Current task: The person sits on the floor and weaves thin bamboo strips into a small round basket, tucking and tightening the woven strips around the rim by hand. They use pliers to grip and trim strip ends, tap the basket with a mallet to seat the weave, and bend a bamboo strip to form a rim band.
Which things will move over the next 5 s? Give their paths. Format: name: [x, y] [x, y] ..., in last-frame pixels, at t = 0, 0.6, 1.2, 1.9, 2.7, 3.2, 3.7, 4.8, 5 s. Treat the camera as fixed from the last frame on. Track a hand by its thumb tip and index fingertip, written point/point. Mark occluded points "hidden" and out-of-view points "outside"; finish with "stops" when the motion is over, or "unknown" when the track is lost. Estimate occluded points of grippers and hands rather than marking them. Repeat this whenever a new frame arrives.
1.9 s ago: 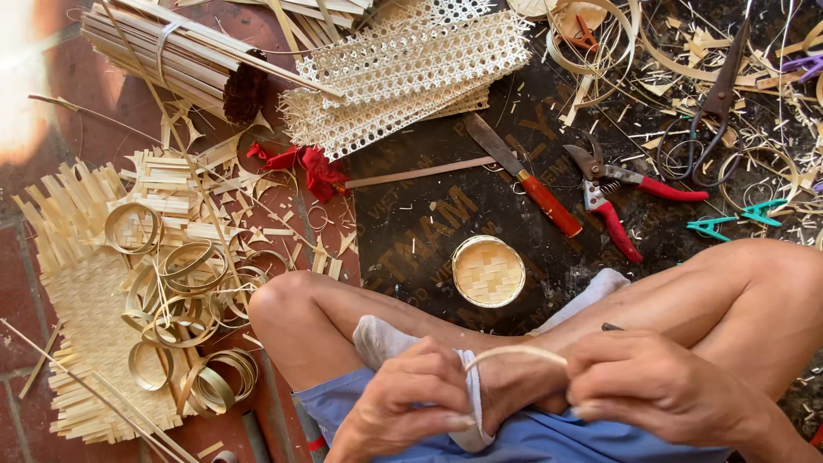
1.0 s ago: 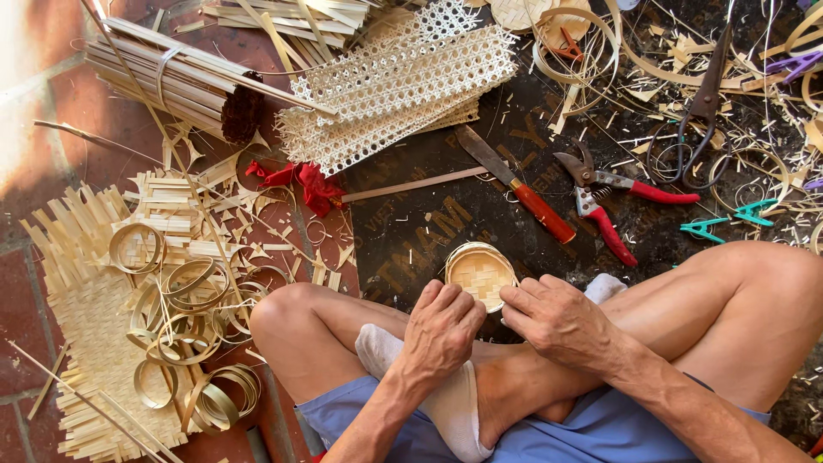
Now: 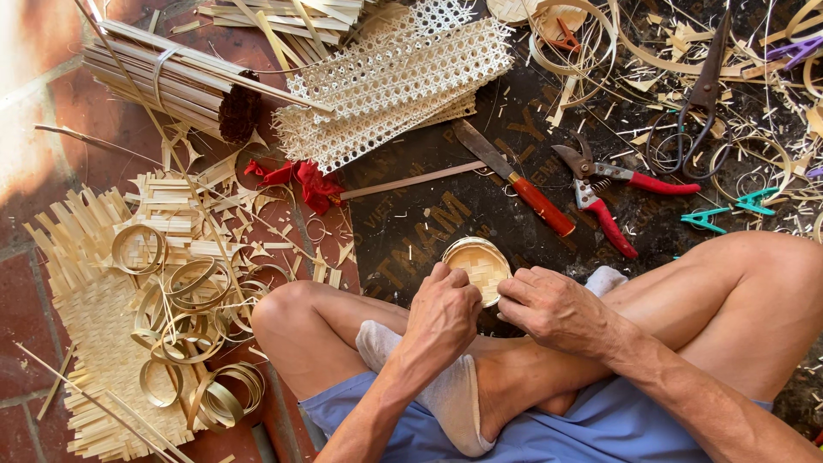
left hand: [478, 304]/[474, 307] [470, 313]/[471, 313] [464, 323]/[465, 312] [459, 319]/[466, 305] [466, 307]/[471, 297] [475, 296]/[475, 279] [470, 301]/[471, 281] [472, 305]/[472, 288] [473, 305]/[473, 290]
right hand: [513, 321]/[509, 309] [502, 323]/[506, 313] [497, 323]/[494, 308] [493, 309]/[485, 294] [492, 297]/[488, 290] [491, 288]/[491, 282] [496, 293]/[487, 284] [488, 295]/[488, 288] [488, 295]/[487, 289]

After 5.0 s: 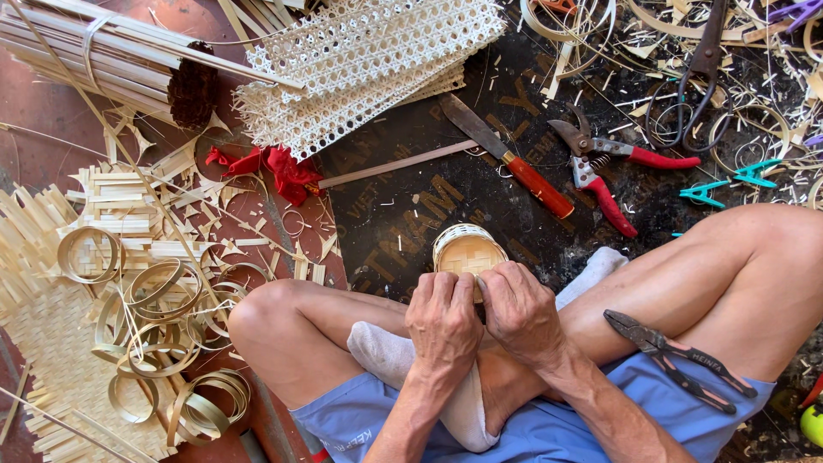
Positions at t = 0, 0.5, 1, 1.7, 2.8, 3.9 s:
left hand: [469, 293]/[469, 278] [468, 295]/[470, 281] [467, 293]/[469, 281] [459, 295]/[471, 281] [476, 310]/[472, 302] [473, 314]/[470, 307]
right hand: [485, 282]/[485, 276] [486, 280]/[486, 275] [486, 281]/[486, 273] [484, 288]/[484, 280] [494, 313]/[483, 292] [500, 318]/[490, 302]

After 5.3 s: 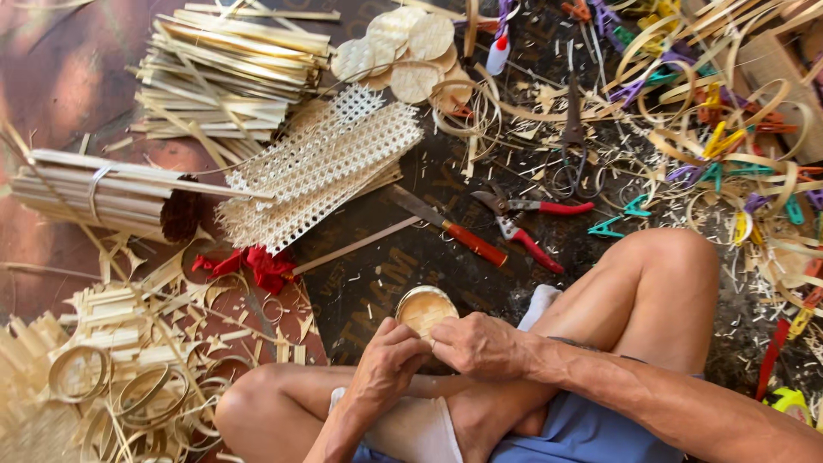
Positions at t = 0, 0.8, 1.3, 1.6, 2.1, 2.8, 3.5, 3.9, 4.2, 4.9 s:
right hand: [447, 359]/[453, 352] [446, 339]/[443, 332] [443, 337]/[454, 329] [443, 342]/[450, 332] [444, 344]/[457, 338] [445, 342]/[447, 337] [445, 343]/[449, 338] [447, 343]/[453, 339] [449, 342]/[450, 336] [448, 339]/[454, 318]

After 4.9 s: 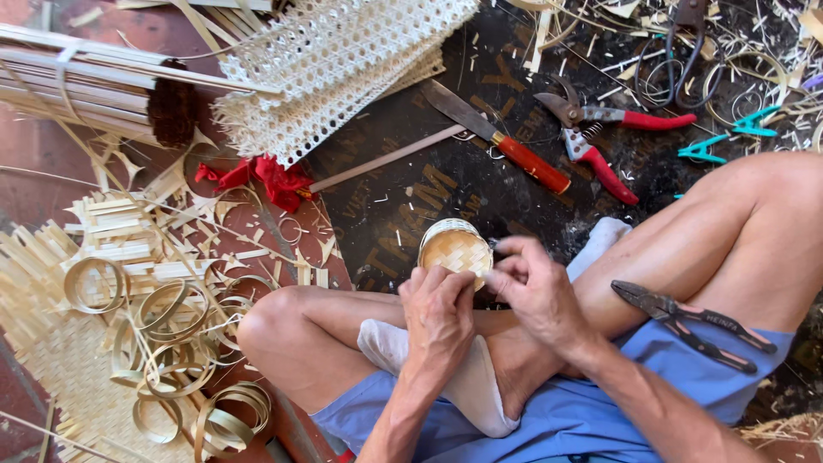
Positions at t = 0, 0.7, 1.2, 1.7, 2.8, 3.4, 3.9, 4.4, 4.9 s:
small round woven bamboo basket: [455, 255] [448, 276] [450, 279] [452, 279] [457, 281] [461, 283] [474, 296] [490, 306] [484, 301]
black-handled pliers: [679, 318] [679, 318] [679, 318] hidden [682, 308] [576, 337] [537, 332] [545, 349] [548, 351]
left hand: [471, 285]/[473, 277] [435, 251]/[435, 236] [435, 250]/[434, 243] [439, 259]/[438, 251] [445, 261]/[444, 250] [446, 265]/[449, 254] [472, 291]/[478, 276] [492, 313]/[490, 290] [498, 318]/[502, 288]
right hand: [489, 274]/[497, 250] [454, 252]/[445, 237] [454, 259]/[465, 251] [460, 257]/[465, 248] [677, 331]/[717, 290] [604, 372]/[599, 358] [540, 336]/[543, 345] [547, 349]/[549, 359] [543, 355]/[554, 373]

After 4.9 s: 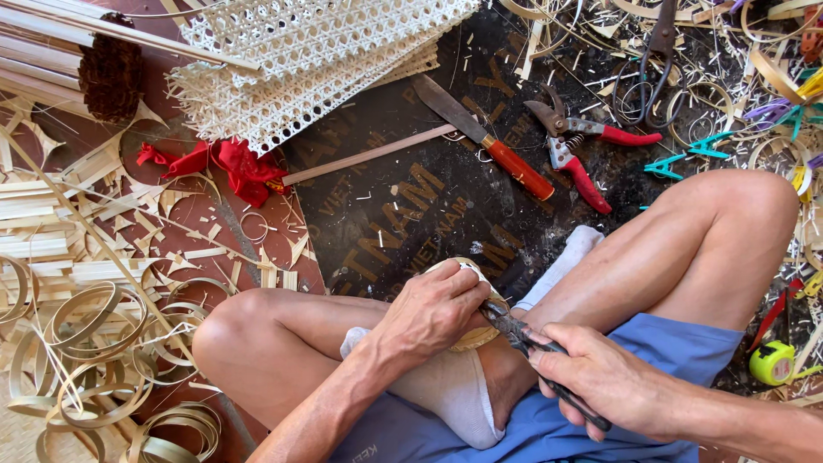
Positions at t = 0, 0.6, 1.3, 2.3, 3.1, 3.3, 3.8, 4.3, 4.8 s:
small round woven bamboo basket: [469, 305] [471, 305] [462, 301] [467, 303] [458, 285] [461, 284] [464, 289] stops
black-handled pliers: [538, 354] [529, 351] [525, 332] [530, 326] [574, 138] [584, 147] stops
left hand: [482, 321]/[488, 293] [474, 310]/[482, 292] [457, 304]/[464, 283] [459, 306]/[468, 287] [434, 265]/[431, 251] [443, 260]/[439, 250] [446, 263]/[442, 262] [455, 268]/[452, 262] [459, 268]/[451, 269]
right hand: [527, 357]/[535, 373] [521, 356]/[532, 383] [569, 364]/[520, 350] [555, 352]/[529, 346] [564, 168]/[585, 152] [480, 254]/[481, 238] [468, 263]/[477, 262] [475, 263]/[482, 261] [481, 266]/[481, 256]

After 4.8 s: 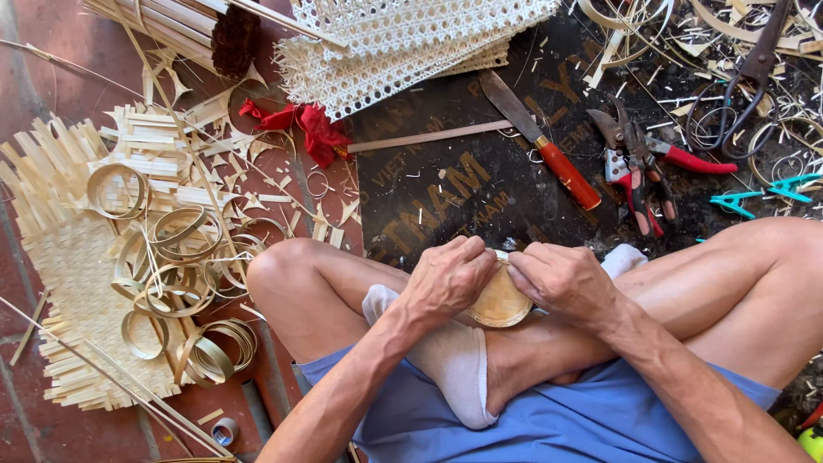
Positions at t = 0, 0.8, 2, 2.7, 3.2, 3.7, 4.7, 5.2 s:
small round woven bamboo basket: [498, 291] [485, 247] [496, 246] [511, 254] [520, 258] [519, 262] [500, 275] [491, 257]
left hand: [493, 269]/[485, 268] [465, 262]/[430, 202] [463, 244]/[461, 228] [480, 245]/[483, 221] [493, 249]/[500, 232] [492, 253]/[493, 236] [477, 260]/[481, 246] [481, 239]/[472, 216]
right hand: [515, 272]/[517, 262] [513, 268]/[527, 212] [491, 284]/[484, 248] [494, 284]/[498, 246] [502, 290]/[507, 259] [509, 300]/[507, 286] [502, 303]/[493, 279] [479, 288]/[482, 269]

